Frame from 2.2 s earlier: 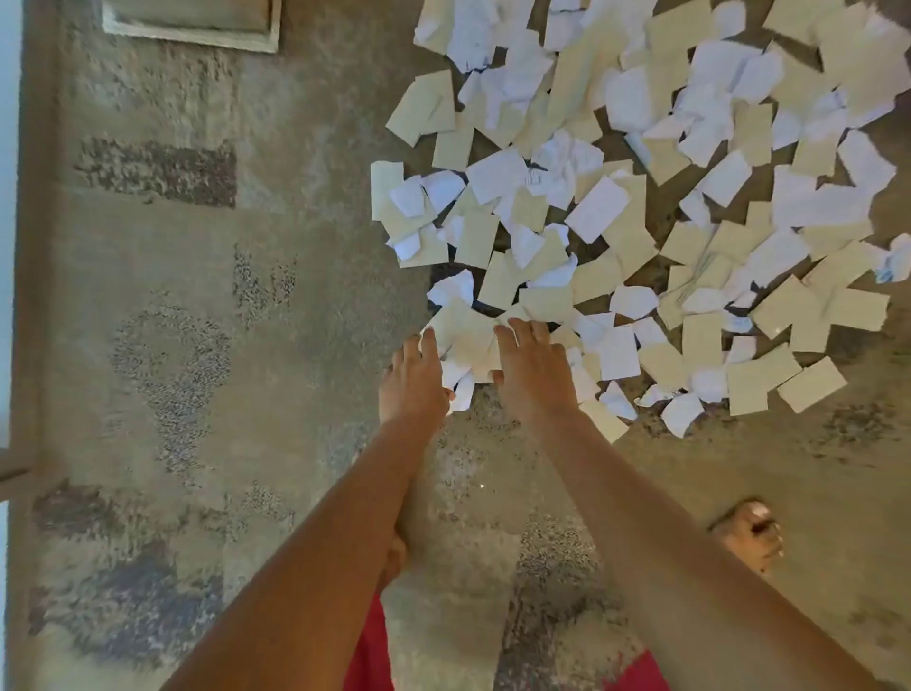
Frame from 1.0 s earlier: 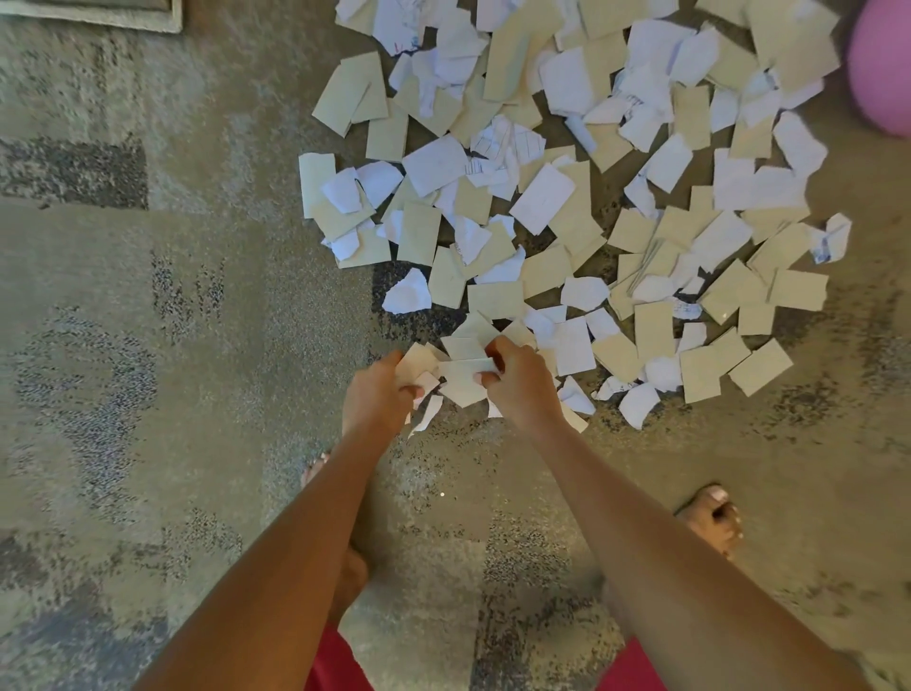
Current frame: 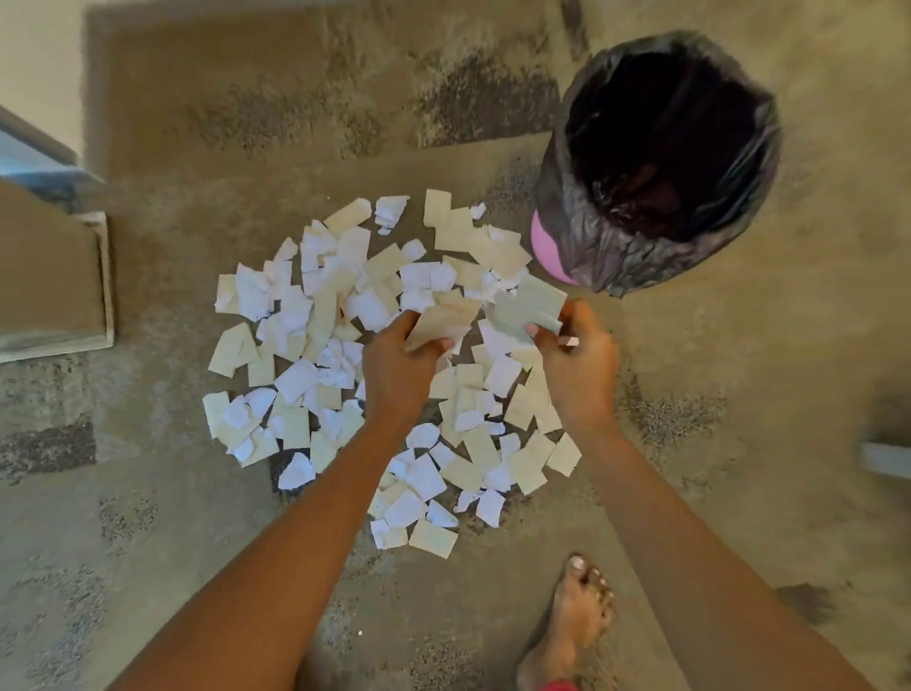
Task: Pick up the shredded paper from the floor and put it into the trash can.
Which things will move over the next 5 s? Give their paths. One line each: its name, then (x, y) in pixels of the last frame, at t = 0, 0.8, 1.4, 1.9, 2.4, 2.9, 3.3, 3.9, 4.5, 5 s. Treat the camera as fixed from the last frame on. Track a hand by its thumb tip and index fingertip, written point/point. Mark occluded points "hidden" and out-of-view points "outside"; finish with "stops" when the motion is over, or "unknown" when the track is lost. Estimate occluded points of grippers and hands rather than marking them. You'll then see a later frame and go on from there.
bunch of paper scraps: (443, 321) (694, 142) (644, 207) hidden hidden hidden hidden hidden hidden hidden
bunch of paper scraps: (528, 308) (728, 154) hidden hidden hidden hidden hidden hidden hidden hidden
bunch of paper scraps: hidden hidden hidden hidden hidden hidden hidden (388, 358) (383, 372) (415, 402)
bunch of paper scraps: hidden hidden hidden hidden hidden hidden hidden hidden (472, 374) (472, 404)
left hand: (446, 341)/(436, 342) (692, 154)/(673, 145) (629, 190)/(624, 185) (424, 338)/(421, 338) (338, 531)/(323, 519) (339, 556)/(327, 538) (371, 472)/(366, 465) (402, 421)/(421, 369) (404, 419)/(409, 382) (400, 417)/(409, 397)
right hand: (533, 326)/(545, 316) (723, 187)/(737, 175) (680, 235)/(678, 224) (495, 366)/(495, 361) (398, 487)/(398, 479) (404, 532)/(387, 522) (421, 473)/(411, 439) (471, 415)/(434, 372) (480, 416)/(459, 384) (476, 410)/(452, 383)

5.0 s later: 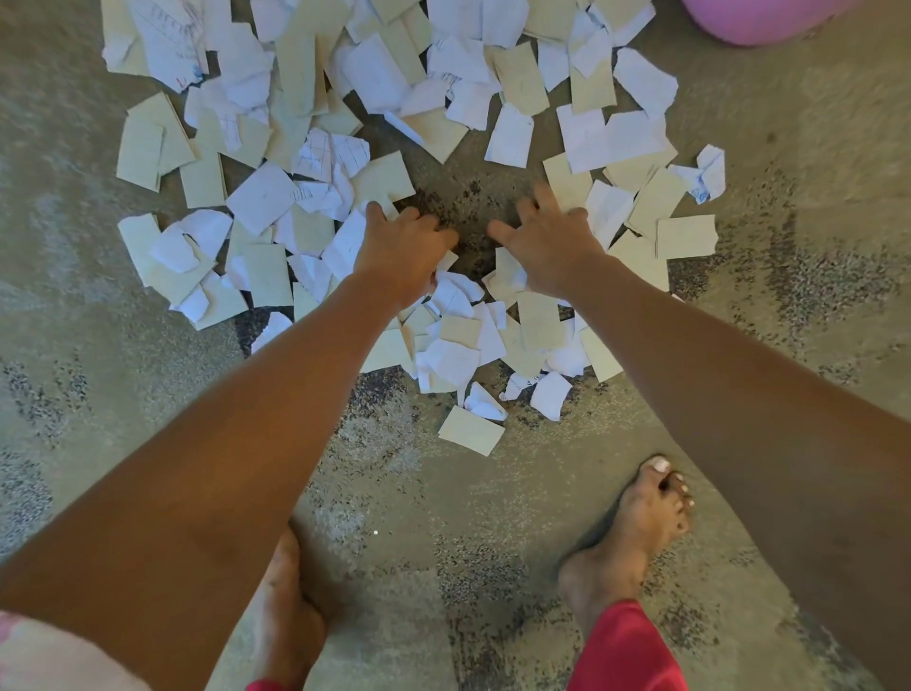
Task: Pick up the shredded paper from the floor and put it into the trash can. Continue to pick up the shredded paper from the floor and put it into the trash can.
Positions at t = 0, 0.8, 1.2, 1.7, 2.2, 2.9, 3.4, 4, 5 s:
bunch of paper scraps: (434, 262) (444, 242) (552, 133) outside outside outside outside hidden hidden
bunch of paper scraps: (512, 266) (548, 246) (681, 91) outside outside outside outside hidden hidden
bunch of paper scraps: hidden hidden hidden hidden hidden hidden hidden (466, 341) (469, 405)
bunch of paper scraps: hidden hidden hidden hidden hidden hidden hidden (521, 345) (514, 383)
left hand: (424, 269)/(436, 238) (447, 240)/(449, 239) (669, 59)/(687, 43) unknown
right hand: (538, 262)/(502, 220) (613, 249)/(593, 212) outside unknown

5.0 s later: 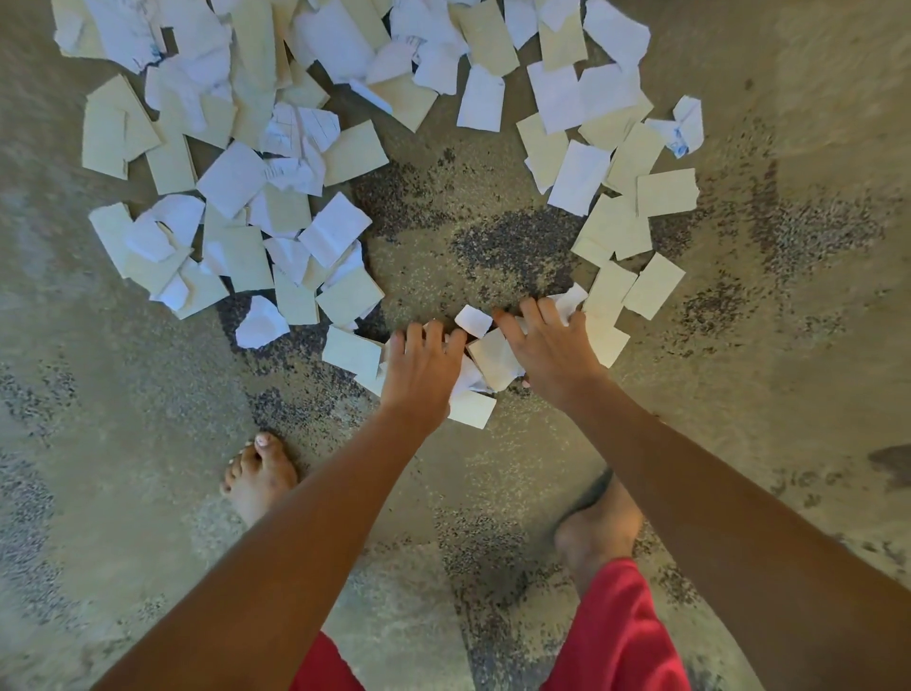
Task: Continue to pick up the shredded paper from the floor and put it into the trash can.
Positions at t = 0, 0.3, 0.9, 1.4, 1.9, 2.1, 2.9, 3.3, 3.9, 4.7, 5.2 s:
bunch of paper scraps: (458, 378) (458, 379) (464, 389) (461, 400) (399, 353) (396, 312) outside hidden outside hidden hidden
bunch of paper scraps: (503, 353) (508, 352) (539, 348) (537, 356) (513, 325) (510, 286) outside outside outside hidden hidden
left hand: (438, 399)/(448, 343) (443, 409)/(444, 326) (432, 402)/(439, 358) (440, 402)/(445, 379) (397, 367)/(390, 343) (400, 325)/(387, 302) outside outside unknown
right hand: (541, 385)/(515, 317) (530, 392)/(521, 311) (557, 384)/(556, 307) (557, 374)/(555, 340) (508, 339)/(520, 311) (497, 296)/(517, 276) outside outside unknown

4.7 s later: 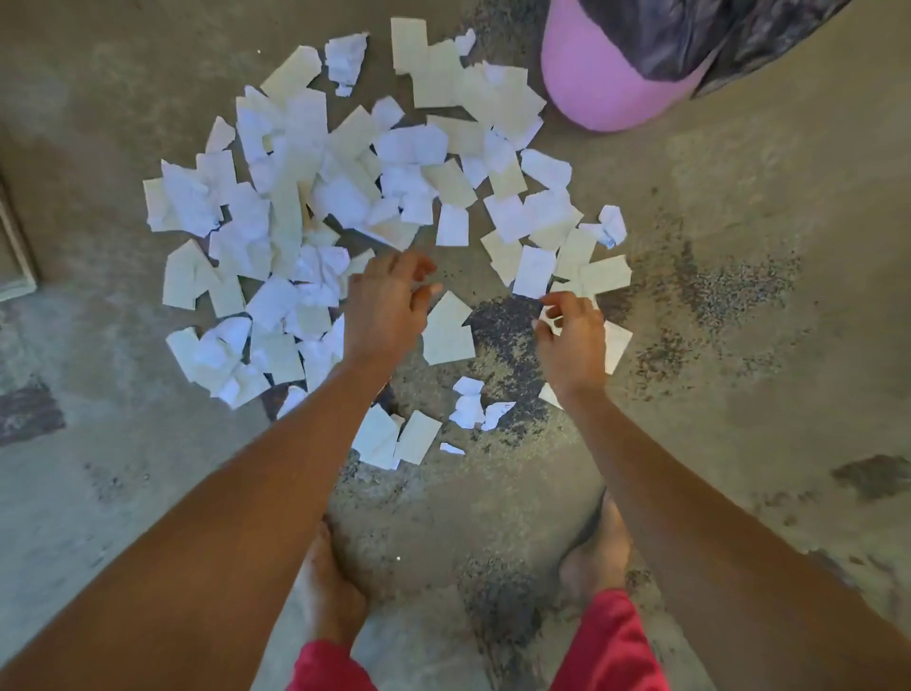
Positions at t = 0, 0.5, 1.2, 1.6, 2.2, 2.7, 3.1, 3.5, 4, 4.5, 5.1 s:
bunch of paper scraps: (399, 437) (402, 436) (415, 430) (420, 433) (344, 401) (278, 394) (283, 393) (312, 393) (297, 386) (288, 381) outside
bunch of paper scraps: (477, 407) (479, 414) (462, 404) (454, 404) (433, 349) (383, 359) (336, 337) (332, 339) (334, 363) (388, 338) (641, 19)
left hand: (433, 297)/(426, 282) (446, 475)/(443, 442) (415, 451)/(410, 442) (417, 439)/(409, 406) (368, 390)/(357, 382) (300, 385)/(286, 379) (301, 385)/(243, 399) (359, 413)/(295, 404) (327, 402)/(313, 404) (324, 398)/(305, 396) (548, 51)/(514, 39)
right hand: (540, 332)/(540, 312) (493, 429)/(504, 400) (462, 419)/(469, 404) (462, 401)/(455, 365) (455, 350)/(442, 315) (360, 362)/(388, 352) (321, 352)/(371, 309) (322, 358)/(371, 317) (333, 371)/(353, 351) (376, 334)/(412, 309) (612, 24)/(652, 1)

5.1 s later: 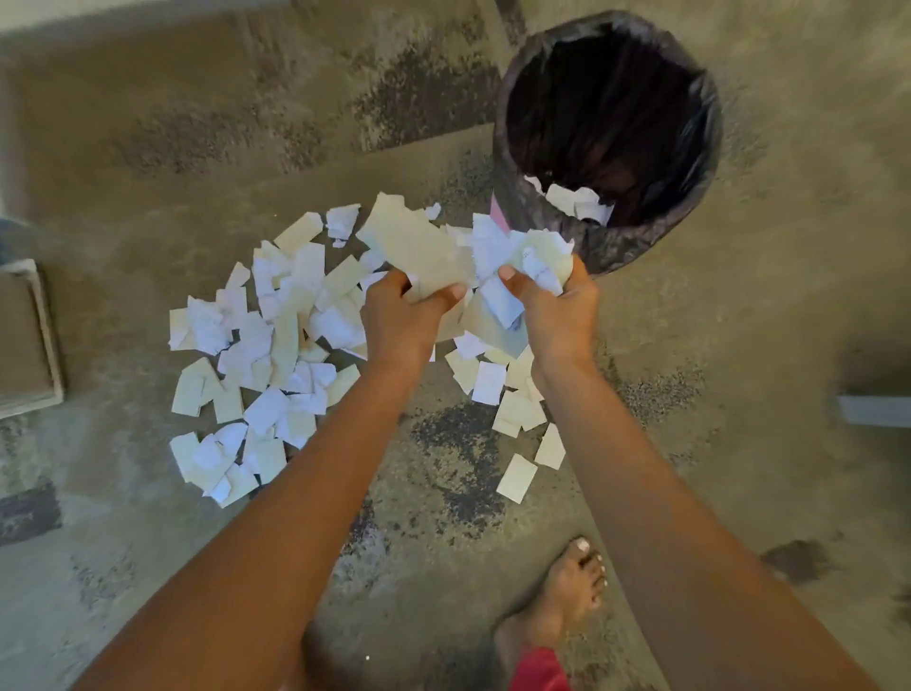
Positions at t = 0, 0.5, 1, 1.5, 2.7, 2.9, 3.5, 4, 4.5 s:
bunch of paper scraps: (416, 249) (592, 98) (599, 180) hidden hidden hidden hidden hidden hidden
bunch of paper scraps: (515, 274) (661, 164) (629, 192) hidden hidden hidden hidden hidden hidden
bunch of paper scraps: hidden hidden hidden hidden (300, 463) (288, 426) (203, 448) (228, 454) (259, 440)
bunch of paper scraps: hidden (329, 524) (329, 524) (329, 524) (322, 525) (335, 504) (302, 384) (271, 407) (256, 409)
left hand: (463, 285)/(443, 276) (621, 150)/(588, 131) (563, 168)/(578, 150) (322, 389)/(328, 383) (290, 450)/(296, 442) (273, 419)/(270, 407) (220, 455)/(189, 437) (255, 456)/(197, 455) (270, 448)/(233, 437)
right hand: (501, 271)/(528, 253) (661, 163)/(674, 157) (682, 207)/(702, 183) (427, 423)/(430, 421) (332, 518)/(340, 510) (339, 500)/(348, 489) (300, 398)/(316, 377) (255, 427)/(310, 374) (259, 434)/(290, 393)

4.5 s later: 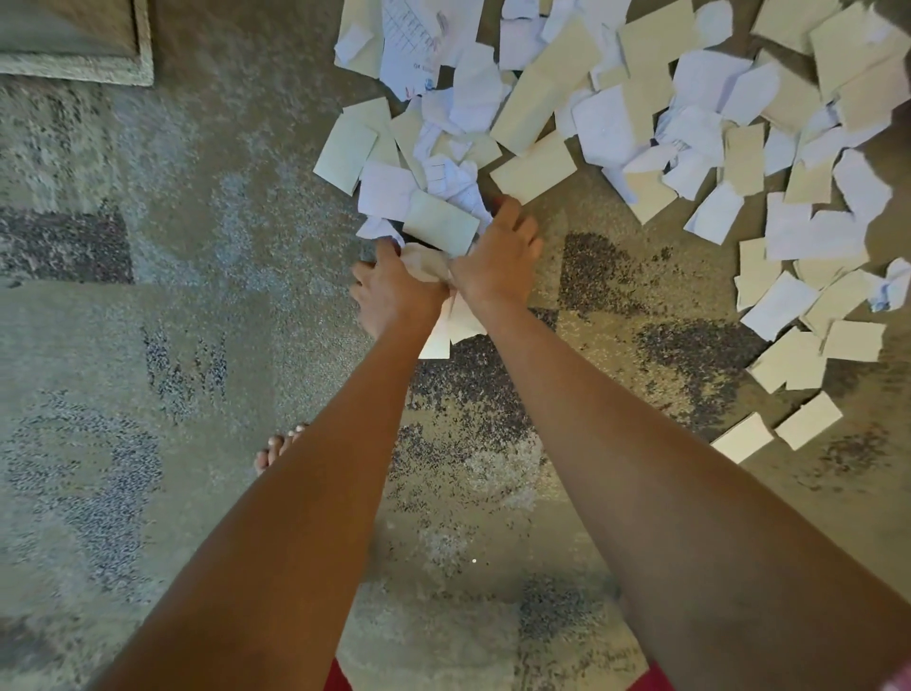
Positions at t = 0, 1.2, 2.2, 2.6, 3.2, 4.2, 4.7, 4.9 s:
bunch of paper scraps: (424, 265) (538, 181) hidden outside hidden hidden hidden hidden
bunch of paper scraps: (444, 217) (735, 241) hidden outside hidden hidden hidden hidden
bunch of paper scraps: hidden (786, 308) (786, 308) (786, 308) (786, 308) (773, 302) (765, 299) (761, 296)
bunch of paper scraps: hidden hidden (757, 429) (757, 429) (757, 429) (778, 413) (801, 371) (813, 312)
left hand: (445, 283)/(393, 247) (573, 181)/(527, 153) unknown
right hand: (441, 257)/(498, 211) (773, 208)/(789, 180) unknown

